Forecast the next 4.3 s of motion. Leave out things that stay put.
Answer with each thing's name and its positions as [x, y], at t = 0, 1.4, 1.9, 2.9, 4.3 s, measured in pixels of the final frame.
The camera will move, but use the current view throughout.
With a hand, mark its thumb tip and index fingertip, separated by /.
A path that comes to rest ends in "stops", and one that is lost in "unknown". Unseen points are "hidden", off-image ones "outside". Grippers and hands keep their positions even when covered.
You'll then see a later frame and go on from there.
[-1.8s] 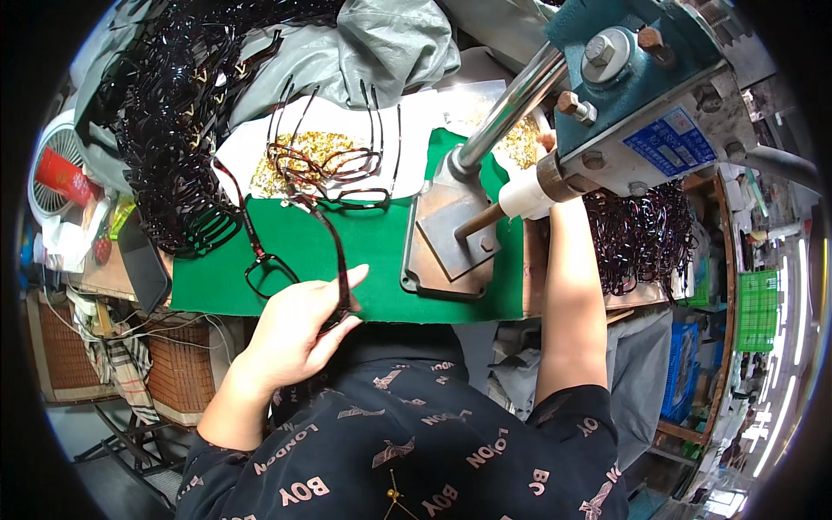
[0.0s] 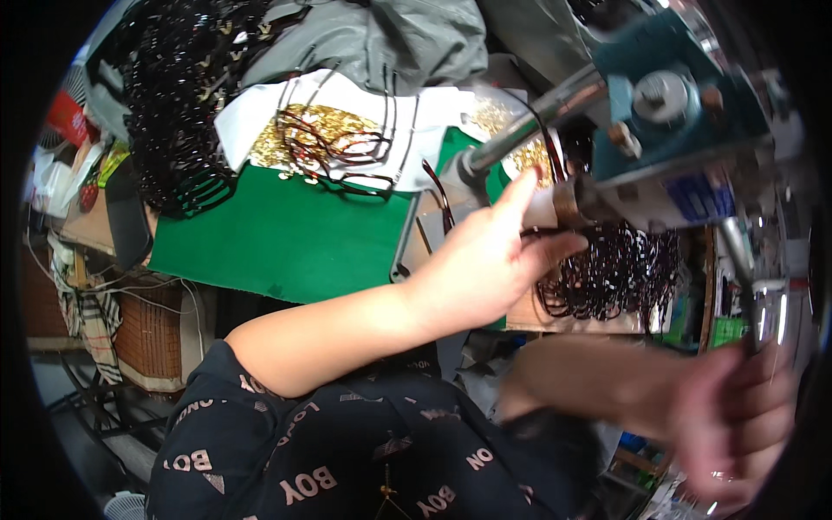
tortoiseshell eyeglass frame: [497, 221] [367, 168] stops
tortoiseshell eyeglass frame: hidden hidden hidden [121, 241] [296, 234]
left hand: [575, 246]/[565, 196] [170, 47]/[165, 50] unknown

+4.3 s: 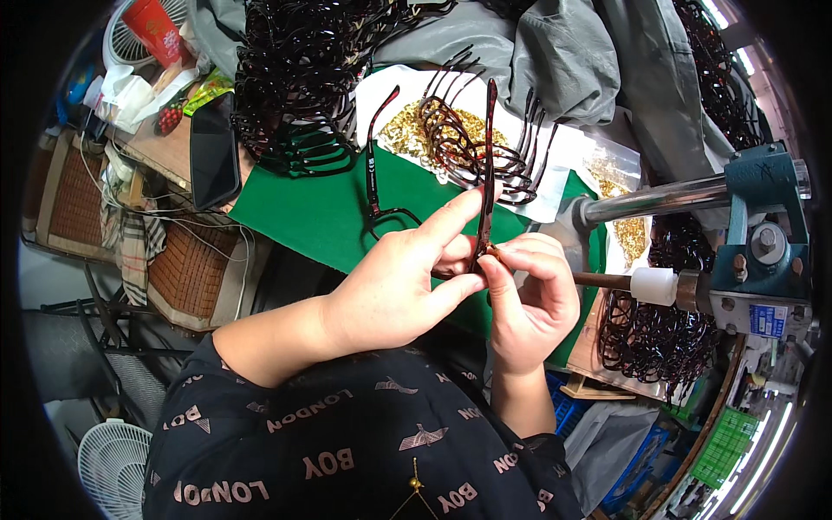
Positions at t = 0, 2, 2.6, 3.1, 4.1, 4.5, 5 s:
tortoiseshell eyeglass frame: [429, 240] [643, 265] [417, 256] [389, 244] [487, 288] [493, 282] [493, 314]
left hand: [472, 282]/[485, 186] [665, 306]/[668, 273] [406, 229]/[400, 160] [417, 303]/[447, 263] [506, 334]/[547, 243] [511, 333]/[560, 244] [511, 372]/[568, 290]

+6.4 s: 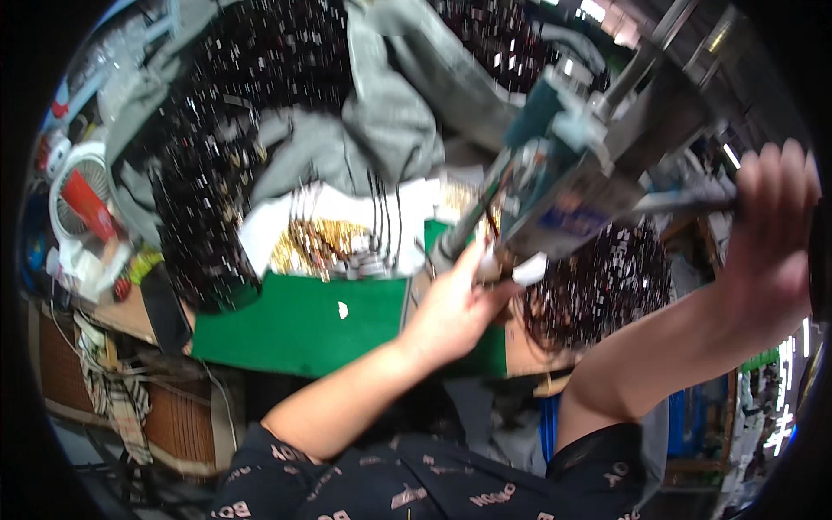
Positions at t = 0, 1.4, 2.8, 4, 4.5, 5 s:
tortoiseshell eyeglass frame: [474, 266] [450, 267] [466, 270] hidden hidden hidden
small stack of eyeglass frames: [338, 240] [338, 240] [338, 240] [372, 224] [313, 48] hidden
press lever with red knob: [702, 201] [652, 269] [696, 198] [709, 159] hidden hidden
left hand: [513, 284]/[509, 258] [505, 300]/[486, 252] [470, 322]/[461, 251] [313, 235]/[323, 206] [187, 163]/[184, 164] [147, 157]/[150, 147]

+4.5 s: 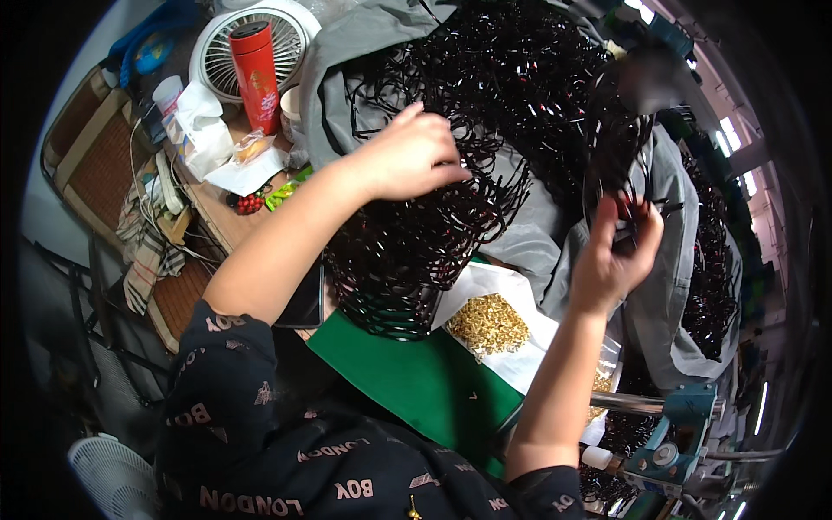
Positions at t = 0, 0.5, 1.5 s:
left hand: [459, 173]/[450, 164] [403, 101]/[413, 93] [406, 42]/[429, 32]
right hand: [600, 199]/[629, 199] [458, 211]/[482, 167] [451, 258]/[487, 205]

